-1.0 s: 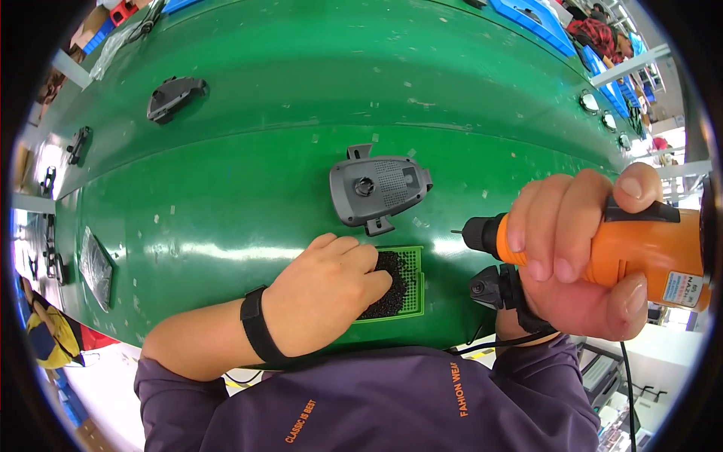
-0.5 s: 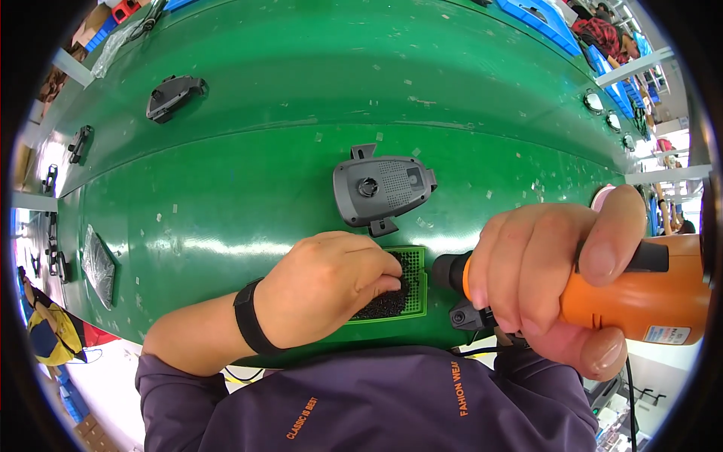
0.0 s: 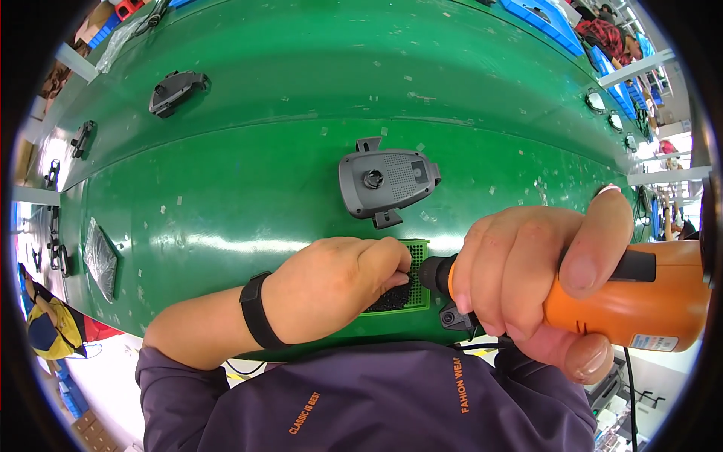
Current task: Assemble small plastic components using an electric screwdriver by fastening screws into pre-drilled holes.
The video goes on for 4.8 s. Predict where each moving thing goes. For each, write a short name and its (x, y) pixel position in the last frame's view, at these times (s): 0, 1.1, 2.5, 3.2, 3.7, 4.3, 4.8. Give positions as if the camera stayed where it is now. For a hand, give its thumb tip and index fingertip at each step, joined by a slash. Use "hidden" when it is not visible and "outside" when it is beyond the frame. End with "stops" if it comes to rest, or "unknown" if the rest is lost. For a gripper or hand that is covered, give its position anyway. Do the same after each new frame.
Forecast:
orange electric screwdriver: (587, 289) (583, 282) (575, 195) (620, 247) (599, 243) (612, 199) (574, 111)
gray plastic phone holder: (386, 182) (386, 182) (386, 182) (386, 182) (386, 182) (386, 182) (414, 193)
left hand: (398, 281)/(392, 267) (383, 261)/(418, 239) (355, 236)/(400, 195) (346, 232)/(388, 171) (374, 231)/(412, 149) (386, 209)/(378, 113) (402, 213)/(392, 172)
right hand: (584, 384)/(589, 258) (597, 370)/(596, 252) (573, 209)/(535, 154) (648, 284)/(625, 167) (640, 372)/(654, 156) (657, 309)/(609, 96) (572, 107)/(501, 25)

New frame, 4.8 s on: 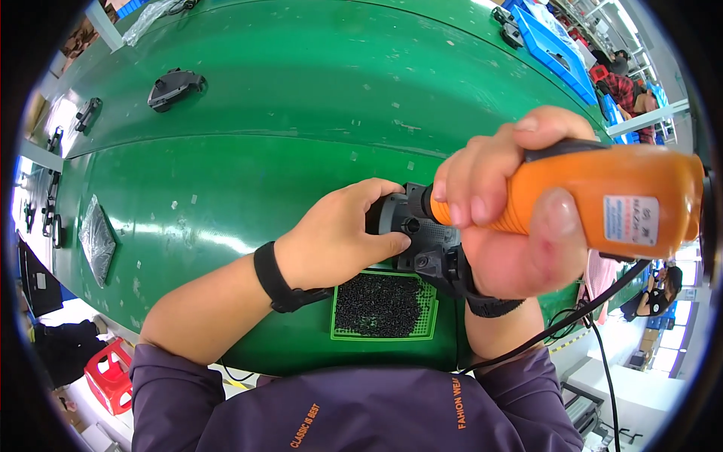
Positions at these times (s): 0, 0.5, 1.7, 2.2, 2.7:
orange electric screwdriver: (565, 200) (548, 168) (649, 322) (664, 353) (669, 335)
gray plastic phone holder: (418, 226) (422, 224) (420, 245) (307, 112) (302, 85)
left hand: (406, 243)/(399, 203) (412, 242)/(404, 207) (406, 271)/(413, 219) (285, 110)/(291, 95) (258, 111)/(255, 88)
right hand: (562, 205)/(527, 114) (514, 163)/(494, 107) unknown

